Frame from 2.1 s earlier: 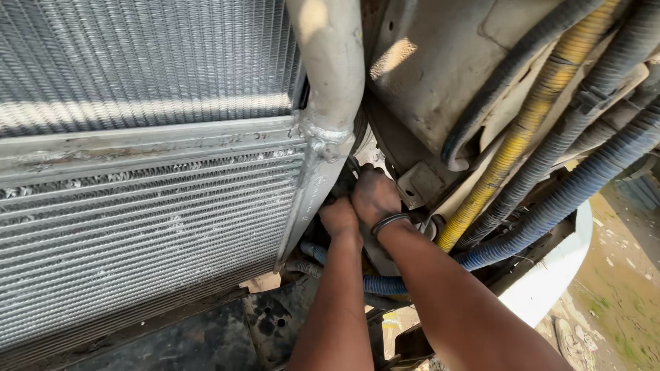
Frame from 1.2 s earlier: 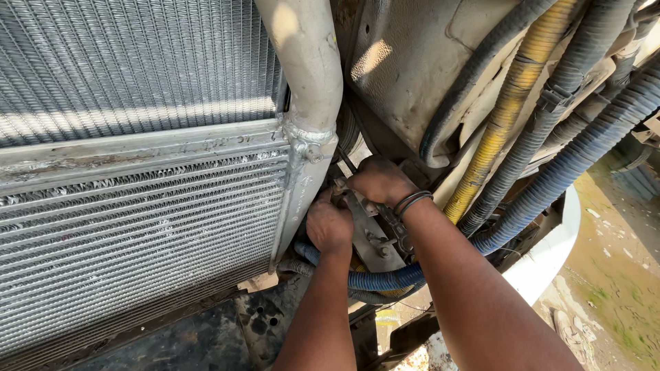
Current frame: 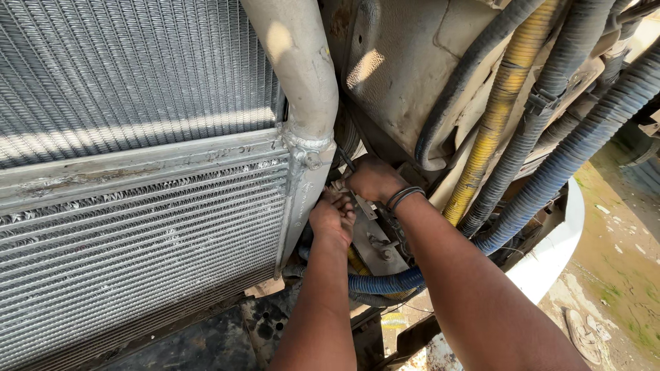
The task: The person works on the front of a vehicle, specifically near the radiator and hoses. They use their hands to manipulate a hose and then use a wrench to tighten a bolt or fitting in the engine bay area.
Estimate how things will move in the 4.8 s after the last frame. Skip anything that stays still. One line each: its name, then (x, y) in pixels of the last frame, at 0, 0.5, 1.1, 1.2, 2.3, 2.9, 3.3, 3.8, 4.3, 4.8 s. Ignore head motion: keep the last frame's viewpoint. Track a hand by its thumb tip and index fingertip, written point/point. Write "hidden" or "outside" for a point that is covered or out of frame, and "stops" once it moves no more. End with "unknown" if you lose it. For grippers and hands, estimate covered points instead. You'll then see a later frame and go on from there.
dark metal wrench: (348, 161) (336, 166) (331, 161) (331, 159) (335, 164) stops
small brass fitting: (338, 190) (329, 196) (327, 190) (325, 191) (330, 196) stops
left hand: (326, 190)/(337, 191) (318, 192)/(332, 202) (313, 187)/(329, 196) (309, 190)/(328, 196) (320, 192)/(331, 197) (312, 194)/(331, 202) (317, 193)/(333, 197) (325, 191)/(338, 196) (313, 197)/(333, 207) (319, 195)/(330, 198)
right hand: (348, 182)/(356, 185) (345, 186)/(350, 184) (340, 179)/(343, 181) (339, 178)/(343, 182) (345, 187)/(352, 189) stops

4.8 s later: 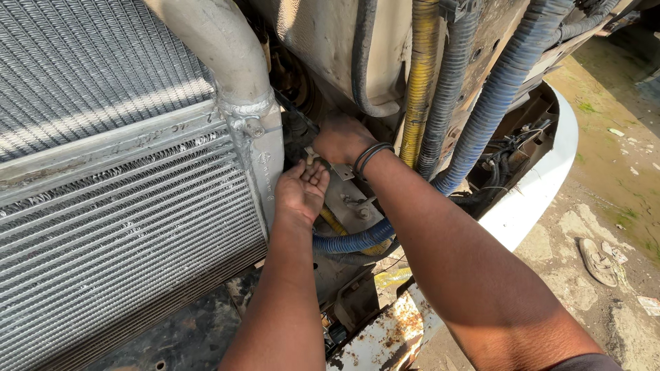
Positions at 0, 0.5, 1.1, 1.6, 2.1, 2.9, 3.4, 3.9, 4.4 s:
small brass fitting: (310, 156) (309, 161) (312, 158) (310, 160) (306, 190) hidden hidden hidden hidden
left hand: (298, 161)/(309, 163) (296, 151)/(317, 167) (301, 163)/(313, 167) (296, 159)/(315, 175) (301, 182)/(304, 188) (292, 171)/(302, 170) (298, 153)/(317, 156) (309, 158)/(312, 158) (308, 161)/(315, 160)
right hand: (323, 143)/(331, 147) (322, 146)/(330, 148) (324, 142)/(332, 144) (323, 145)/(331, 149) (327, 147)/(333, 145) (323, 150)/(328, 148) (321, 159)/(330, 156) (316, 148)/(327, 143) (315, 149)/(327, 145)

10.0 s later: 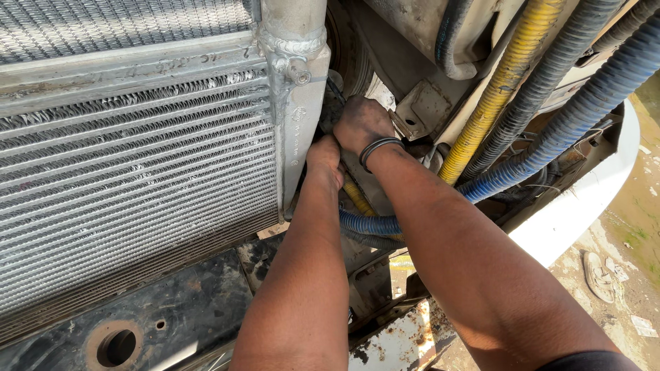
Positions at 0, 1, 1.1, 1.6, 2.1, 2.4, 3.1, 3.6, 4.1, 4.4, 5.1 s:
left hand: (332, 135)/(335, 143) (339, 124)/(344, 124) (339, 123)/(343, 124) (338, 123)/(343, 128) (339, 122)/(345, 123) (339, 124)/(344, 123) (337, 121)/(342, 123) (336, 118)/(337, 119) (336, 118)/(331, 120) (335, 119)/(331, 121) (335, 124)/(335, 125)
right hand: (346, 123)/(355, 125) (340, 124)/(363, 116) (340, 124)/(364, 113) (344, 122)/(363, 117) stops

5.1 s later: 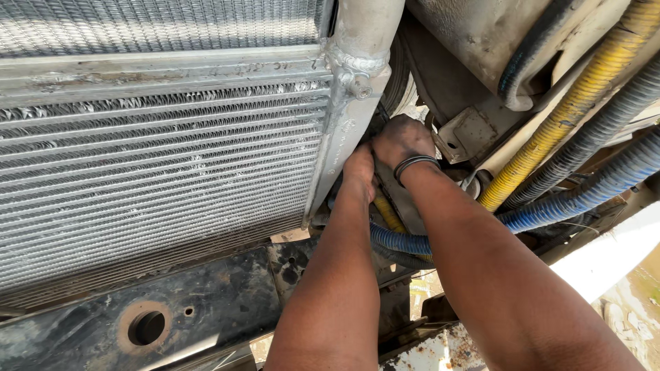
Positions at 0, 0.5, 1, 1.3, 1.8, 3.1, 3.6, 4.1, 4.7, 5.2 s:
left hand: (369, 139)/(367, 141) (371, 139)/(368, 139) (366, 137)/(362, 138) (367, 138)/(362, 141) (371, 138)/(365, 139) (371, 123)/(358, 134) (367, 131)/(354, 134) (369, 127)/(350, 132) (364, 128)/(345, 134) (364, 127)/(347, 152)
right hand: (378, 137)/(396, 138) (377, 137)/(397, 136) (374, 138)/(394, 138) (374, 138)/(395, 138) (374, 135)/(396, 135) (385, 137)/(400, 138) (385, 138)/(398, 138) (383, 138)/(396, 142) (380, 142)/(391, 146) (384, 142)/(389, 154)

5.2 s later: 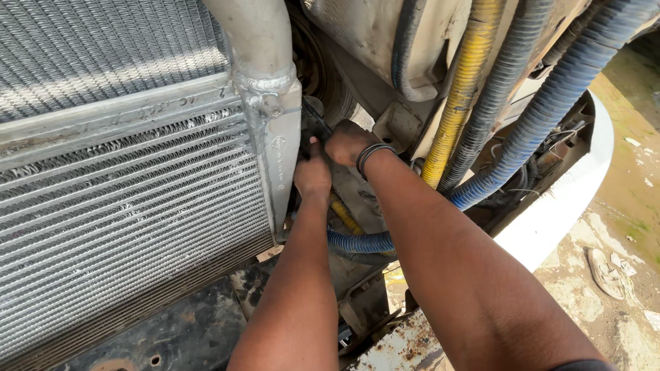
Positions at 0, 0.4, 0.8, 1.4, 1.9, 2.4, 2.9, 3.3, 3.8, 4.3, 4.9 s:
dark metal wrench: (323, 125) (315, 118) (319, 116) (324, 115) (320, 116) (319, 116) (316, 118) (310, 118) (313, 117) (315, 118) (320, 118)
left hand: (314, 134)/(306, 160) (326, 148)/(306, 132) (312, 132)/(306, 148) (315, 135)/(313, 146) (313, 135)/(313, 146) (317, 141)/(319, 153) (313, 135)/(301, 144) (305, 140)/(300, 149) (307, 139)/(313, 159) (309, 140)/(301, 150) (312, 138)/(311, 147)
right hand: (335, 145)/(344, 155) (314, 140)/(336, 149) (336, 140)/(344, 147) (338, 139)/(347, 142) (331, 140)/(342, 141) (316, 141)/(337, 142) (317, 141)/(331, 143) (313, 142)/(328, 145) (317, 140)/(330, 142) (320, 138)/(335, 138) (323, 140)/(341, 139)

